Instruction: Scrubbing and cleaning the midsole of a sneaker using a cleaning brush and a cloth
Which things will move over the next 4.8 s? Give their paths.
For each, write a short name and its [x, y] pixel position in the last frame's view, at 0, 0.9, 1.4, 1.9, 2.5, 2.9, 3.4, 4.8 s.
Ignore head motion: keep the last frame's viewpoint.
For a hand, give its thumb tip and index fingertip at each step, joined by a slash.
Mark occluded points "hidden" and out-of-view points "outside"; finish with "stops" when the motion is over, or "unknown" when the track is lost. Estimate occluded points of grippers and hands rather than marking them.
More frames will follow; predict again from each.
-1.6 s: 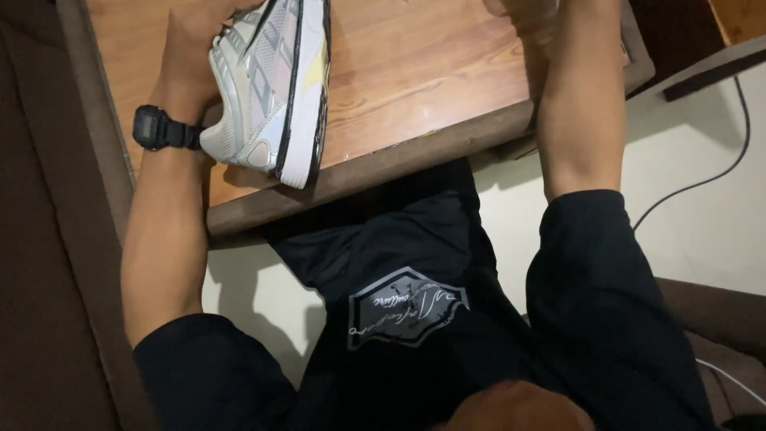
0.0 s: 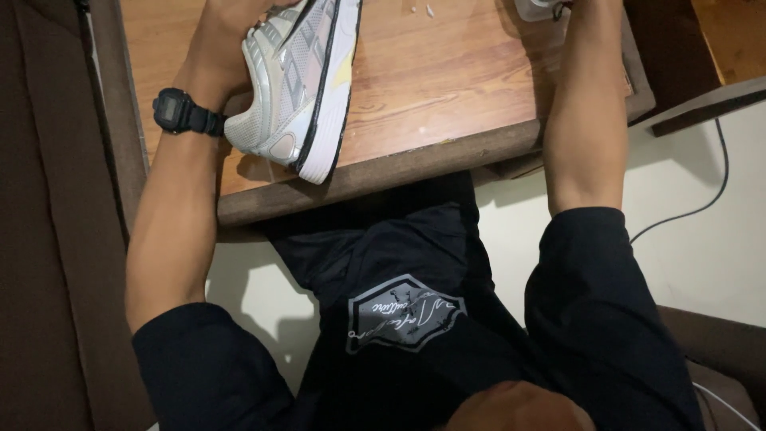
grey and white sneaker: [299, 81] hidden hidden hidden [308, 62] [309, 60] [314, 54] [305, 58]
blue cleaning brush: hidden hidden hidden outside outside [375, 27] [381, 5] [367, 30]
right hand: [577, 15]/[595, 24] [535, 17]/[556, 24] outside [377, 16]/[362, 5] [382, 34]/[367, 17] [384, 52]/[371, 33] [383, 45]/[369, 30] [373, 76]/[356, 59]

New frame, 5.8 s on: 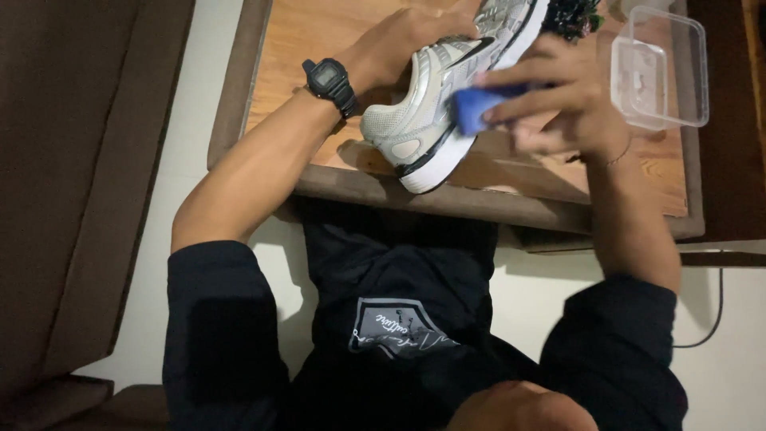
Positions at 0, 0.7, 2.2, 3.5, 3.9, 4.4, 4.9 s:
blue cleaning brush: [497, 108] [470, 96] [467, 113] [473, 102] [472, 117] [476, 101] [515, 42]
left hand: [441, 47]/[474, 39] [432, 55]/[473, 43] [423, 59]/[484, 38] [430, 53]/[481, 36] [429, 56]/[480, 36] [426, 52]/[483, 39] [451, 56]/[487, 44]
right hand: [497, 135]/[483, 126] [479, 163]/[435, 142] [454, 158]/[446, 108] [463, 138]/[452, 92] [470, 153]/[447, 117] [458, 123]/[459, 103] [480, 98]/[479, 54]

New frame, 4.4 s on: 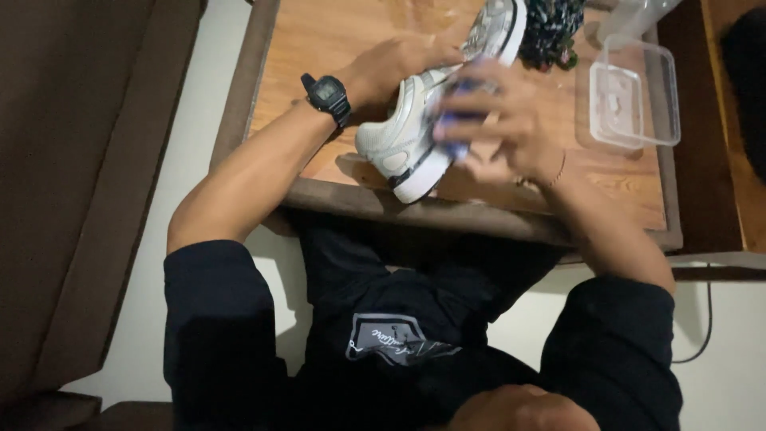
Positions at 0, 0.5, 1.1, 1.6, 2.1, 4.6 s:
blue cleaning brush: [462, 117] [497, 64] [529, 38] [532, 21] [538, 25] [544, 103]
left hand: [416, 72]/[468, 61] [439, 77]/[472, 66] [438, 74]/[474, 66] [457, 66]/[467, 77] [442, 73]/[468, 74] [435, 64]/[469, 63]
right hand: [446, 138]/[445, 119] [466, 115]/[463, 75] [516, 68]/[507, 36] [530, 49]/[509, 29] [527, 49]/[510, 31] [551, 43]/outside

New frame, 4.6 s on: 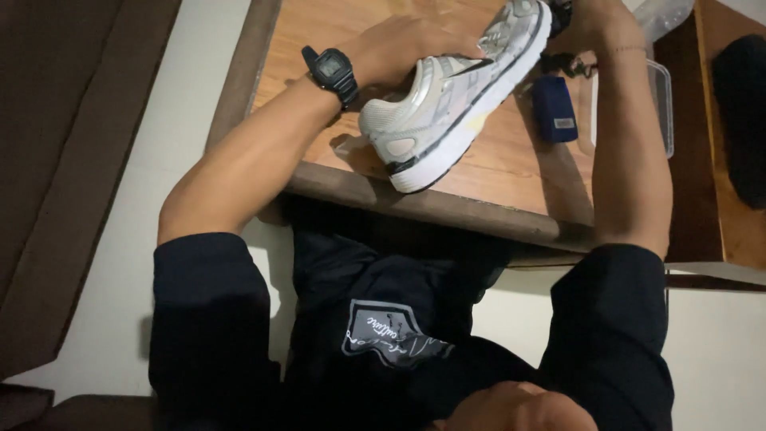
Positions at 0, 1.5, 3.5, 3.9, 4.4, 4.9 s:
grey and white sneaker: [455, 98] [447, 105] [435, 108] [438, 102] stops
dark patterned cloth: [563, 26] [515, 72] [515, 105] [507, 110] [493, 124] [468, 140]
left hand: [447, 60]/[483, 61] [460, 67]/[494, 61] [453, 67]/[477, 66] [484, 51]/[459, 59] [476, 52]/[451, 60] [449, 73]/[479, 59]
right hand: [556, 51]/[562, 8] [501, 88]/[502, 81] [508, 130]/[498, 79] [489, 154]/[475, 111] [475, 163]/[465, 118] [450, 167]/[445, 146]

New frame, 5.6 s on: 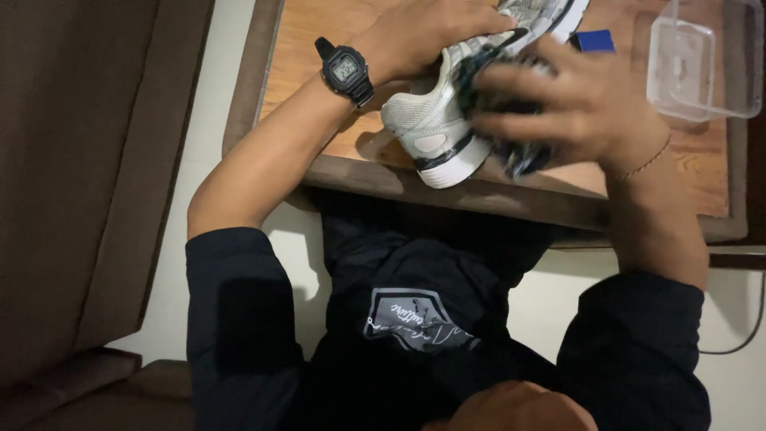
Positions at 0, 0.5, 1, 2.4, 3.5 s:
grey and white sneaker: [474, 69] [469, 64] [486, 64] [492, 65] [482, 68]
dark patterned cloth: [503, 110] [491, 109] [514, 137] [428, 216] [519, 124]
left hand: [453, 42]/[509, 26] [455, 37]/[508, 24] [481, 33]/[513, 28] [475, 37]/[517, 28] [476, 41]/[521, 34]
right hand: [481, 151]/[477, 128] [469, 139]/[469, 78] [501, 169]/[466, 140] [445, 194]/[438, 179] [502, 143]/[488, 113]

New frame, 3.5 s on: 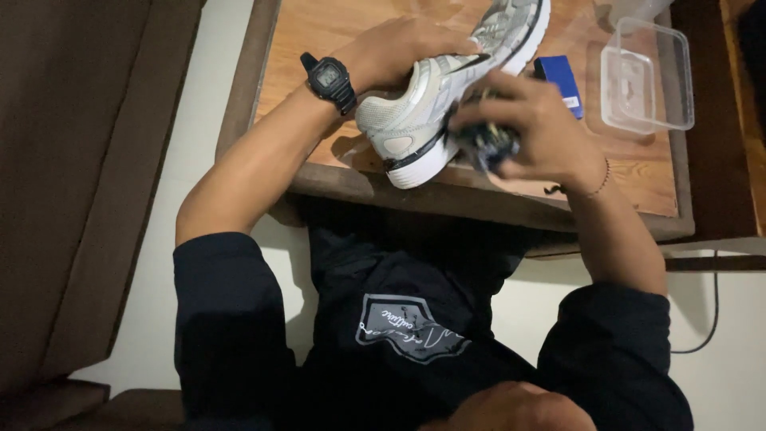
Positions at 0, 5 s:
grey and white sneaker: [451, 86] [432, 92]
blue cleaning brush: [559, 85] [553, 54]
left hand: [444, 62]/[484, 57] [437, 52]/[467, 42]
right hand: [470, 149]/[456, 122] [549, 73]/[545, 51]

